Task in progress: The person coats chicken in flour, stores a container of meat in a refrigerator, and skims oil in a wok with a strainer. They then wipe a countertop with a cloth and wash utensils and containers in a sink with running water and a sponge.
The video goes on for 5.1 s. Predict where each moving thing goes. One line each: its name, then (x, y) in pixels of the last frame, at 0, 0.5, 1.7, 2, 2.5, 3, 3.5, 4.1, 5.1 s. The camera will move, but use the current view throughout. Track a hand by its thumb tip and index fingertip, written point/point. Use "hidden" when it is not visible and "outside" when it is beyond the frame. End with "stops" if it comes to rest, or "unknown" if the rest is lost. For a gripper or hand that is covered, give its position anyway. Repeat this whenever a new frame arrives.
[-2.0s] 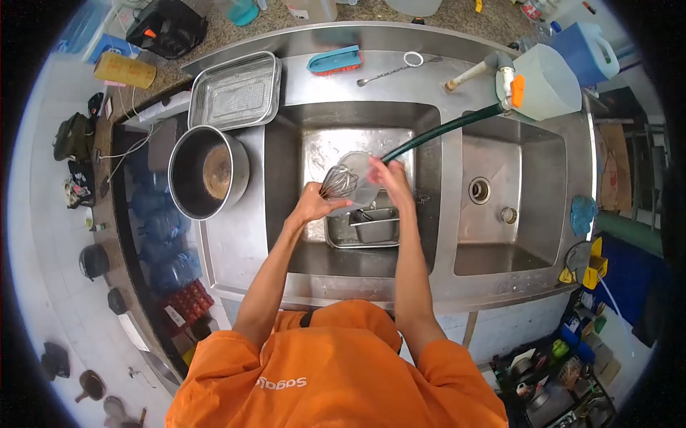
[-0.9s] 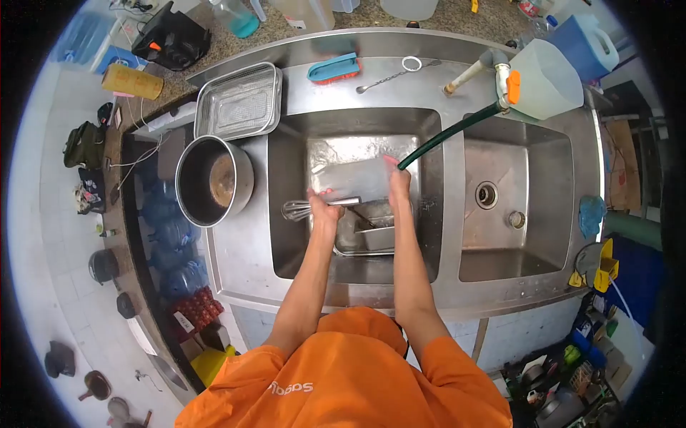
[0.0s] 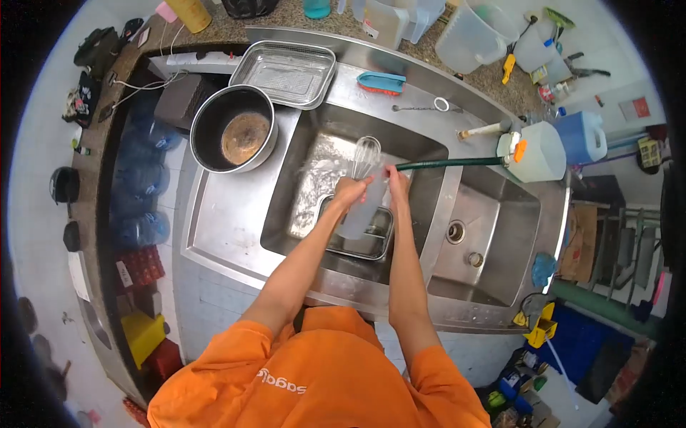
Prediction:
translucent plastic pitcher: (362, 205) hidden (362, 226) (356, 235) outside outside hidden hidden hidden
metal whisk: (361, 167) (368, 184) (295, 189) (293, 213) (305, 213) (299, 214) (368, 179) (378, 196) (289, 80)
left hand: (373, 179)/(365, 193) (368, 196)/(354, 196) (288, 188)/(286, 193) (298, 207)/(301, 218) (305, 211)/(299, 207) (301, 206)/(296, 201) (361, 177)/(366, 180) (367, 167)/(375, 179) (351, 226)/(349, 224)
right hand: (389, 164)/(384, 175) (388, 177)/(385, 185) (406, 218)/(410, 227) (416, 209)/(412, 231) outside outside (365, 174)/(364, 181) (378, 190)/(374, 198) (328, 88)/(327, 79)

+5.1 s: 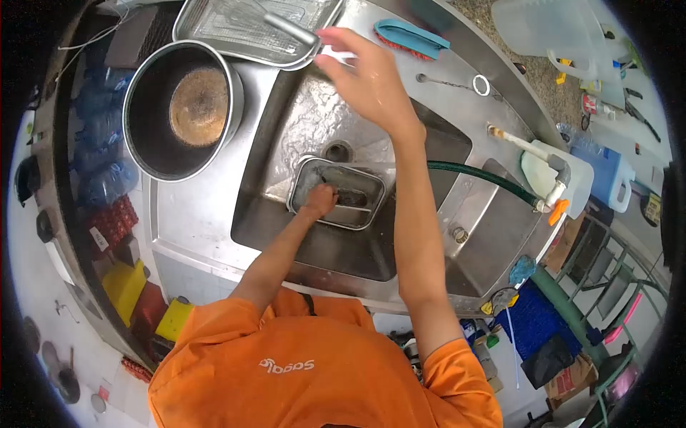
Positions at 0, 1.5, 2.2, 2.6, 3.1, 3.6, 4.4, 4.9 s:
small steel pan: (347, 203) (327, 193) (318, 107) (327, 105) (323, 111) stops
metal spoon: hidden (330, 167) (324, 106) (313, 112) (315, 118) stops
rectangular steel tray: (337, 194) (337, 194) (337, 194) (337, 194) (340, 195) (342, 203) (322, 192) (317, 197)
wire mesh rack: hidden hidden hidden hidden hidden (358, 188) (375, 187) (359, 192)
left hand: (336, 199)/(334, 195) (313, 192)/(315, 183) (300, 102)/(299, 97) (317, 123)/(310, 109) (317, 167)/(321, 161) (332, 173)/(312, 169) (318, 222)/(317, 221) (312, 220)/(311, 217)
right hand: (328, 58)/(329, 36) (396, 171)/(395, 174) (416, 174)/(419, 169) (416, 173)/(410, 170) (419, 162)/(408, 165) (336, 218)/(344, 218) (352, 184)/(353, 189) (360, 227)/(369, 223)

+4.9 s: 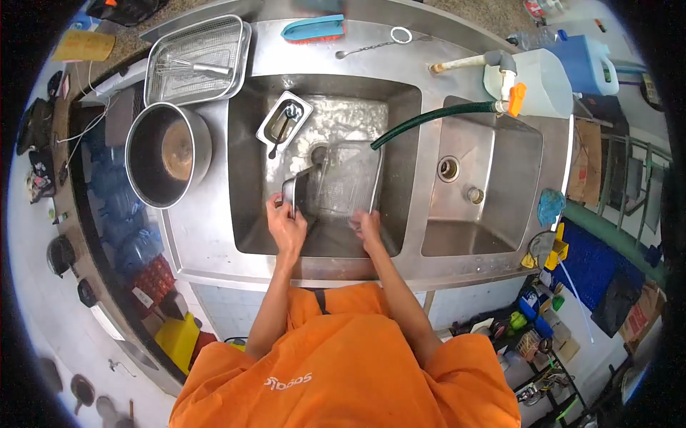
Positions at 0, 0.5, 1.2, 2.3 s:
rectangular steel tray: (299, 193) (285, 189) (291, 183) (291, 184)
wire mesh rack: (349, 182) (339, 168) stops
left hand: (294, 211)/(292, 208) (278, 207)/(274, 202) (284, 201)/(279, 198) (284, 201)/(277, 193)
right hand: (356, 212)/(367, 208) (372, 119)/(377, 121) (369, 121)/(375, 127) (374, 129)/(386, 135)

